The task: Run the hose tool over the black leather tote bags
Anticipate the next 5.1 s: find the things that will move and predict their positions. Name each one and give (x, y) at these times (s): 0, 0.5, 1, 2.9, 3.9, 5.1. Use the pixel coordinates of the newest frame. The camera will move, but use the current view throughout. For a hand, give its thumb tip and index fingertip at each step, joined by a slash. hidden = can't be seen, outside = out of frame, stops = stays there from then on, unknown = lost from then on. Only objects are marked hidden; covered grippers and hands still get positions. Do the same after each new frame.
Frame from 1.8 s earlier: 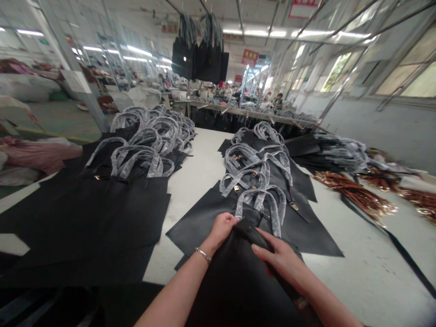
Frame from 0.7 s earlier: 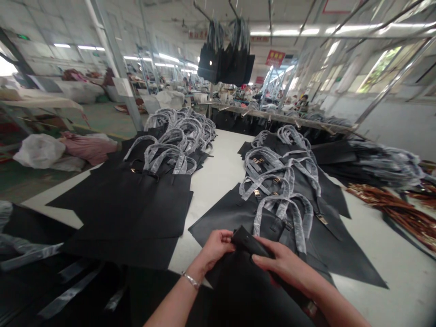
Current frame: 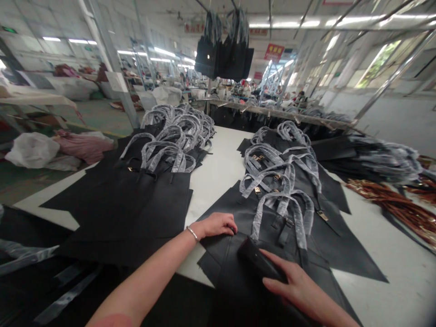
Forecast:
black hose tool: (262, 263) (264, 264) (266, 265) (254, 248) (262, 236) (383, 304)
black leather tote bag: (249, 286) (252, 289) (251, 288) (241, 260) (258, 289) (288, 310)
left hand: (234, 235)/(237, 236) (233, 224)/(234, 227) (235, 224)/(232, 227) (235, 244)/(237, 239) (239, 244)/(240, 234) (289, 277)/(300, 271)
right hand: (266, 278)/(258, 251) (269, 279)/(260, 251) (271, 280)/(262, 252) (260, 255)/(250, 237) (258, 245)/(254, 228) (372, 295)/(359, 290)

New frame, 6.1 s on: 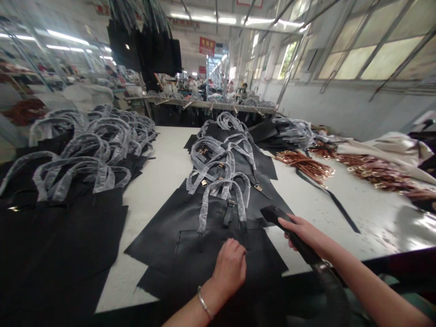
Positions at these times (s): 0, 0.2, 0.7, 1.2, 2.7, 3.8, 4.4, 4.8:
black hose tool: (287, 227) (281, 248) (274, 244) (283, 232) (260, 245) (241, 262) (240, 260) (259, 238)
black leather tote bag: (221, 272) (216, 274) (217, 275) (224, 281) (224, 287) (222, 298) (222, 300) (224, 295)
left hand: (241, 256)/(247, 258) (236, 254)/(244, 255) (234, 254)/(241, 255) (234, 228)/(234, 219) (208, 248)/(204, 242) (220, 262)/(220, 252) (213, 252)/(217, 252) (223, 256)/(223, 240)
right hand: (275, 219)/(276, 223) (276, 246)/(277, 251) (268, 243)/(266, 246) (277, 233)/(274, 223) (259, 255)/(261, 237) (240, 268)/(237, 247) (245, 272)/(242, 249) (258, 244)/(256, 226)

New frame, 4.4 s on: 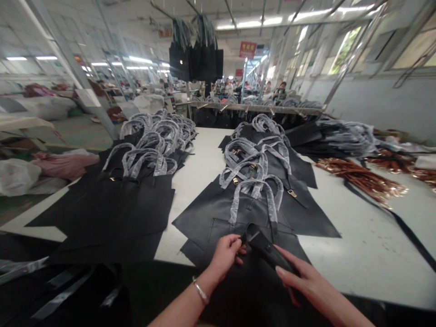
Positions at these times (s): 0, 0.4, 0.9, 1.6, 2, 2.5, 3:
black hose tool: (270, 254) (292, 238) (354, 305) (346, 319) (336, 302) (333, 291) (336, 266)
black leather tote bag: (249, 283) (250, 281) (242, 246) (236, 237) stops
left hand: (244, 241)/(246, 243) (251, 247)/(252, 234) (244, 209)/(243, 197) (290, 245)/(289, 230) (288, 225)/(286, 213) (299, 253)/(299, 233) (292, 240)/(295, 228)
right hand: (275, 264)/(272, 246) (291, 242)/(289, 227) (352, 305)/(345, 286) outside/(339, 304) (335, 305)/(326, 287) (334, 294)/(325, 281) (330, 263)/(324, 258)

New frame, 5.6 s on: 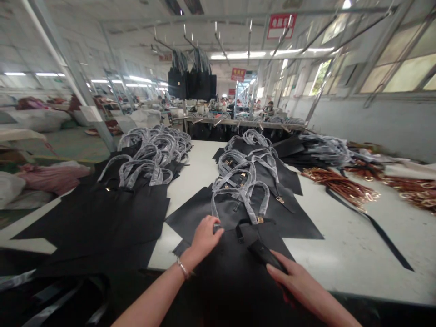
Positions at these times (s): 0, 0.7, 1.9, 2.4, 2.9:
black hose tool: (268, 259) (246, 242) (282, 246) (275, 250) (277, 241)
left hand: (222, 231)/(220, 227) (235, 257)/(237, 256) (233, 267)/(240, 264) (231, 268)/(236, 269) (216, 255)/(221, 245)
right hand: (268, 263)/(265, 251) (244, 243)/(246, 237) (276, 238)/(276, 234) (268, 243)/(269, 250) (270, 240)/(273, 229)

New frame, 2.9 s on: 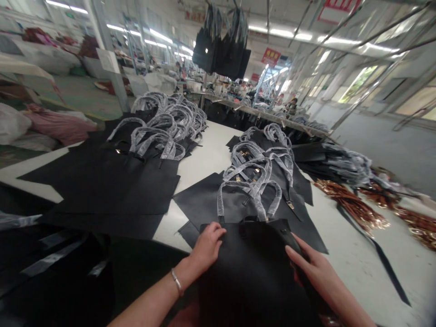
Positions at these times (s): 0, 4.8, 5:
black hose tool: (292, 247) (287, 275) (292, 284)
black leather tote bag: (247, 277) (112, 175) (112, 175)
black leather tote bag: (203, 200) (230, 235) (234, 237)
left hand: (223, 243)/(229, 235) (212, 203)/(200, 190) (219, 220)/(211, 200)
right hand: (286, 246)/(286, 233) (292, 300)/(289, 274) (296, 302)/(293, 277)

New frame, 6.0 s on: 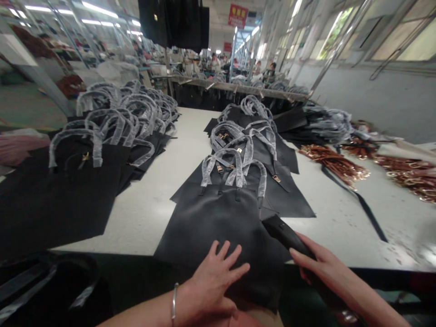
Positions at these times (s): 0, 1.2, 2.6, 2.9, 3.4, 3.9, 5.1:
black hose tool: (290, 239) (272, 194) (216, 221) (227, 213) (230, 225) (221, 227) (224, 215)
black leather tote bag: (221, 238) (215, 245) hidden (213, 256) (212, 263) (212, 262) (211, 258)
left hand: (237, 316)/(250, 267) (249, 253)/(246, 230) unknown
right hand: (288, 248)/(284, 233) (265, 196)/(267, 194) (217, 228)/(212, 217) (225, 224)/(227, 208) (229, 236)/(229, 217) (220, 237)/(218, 218) (221, 224)/(223, 206)

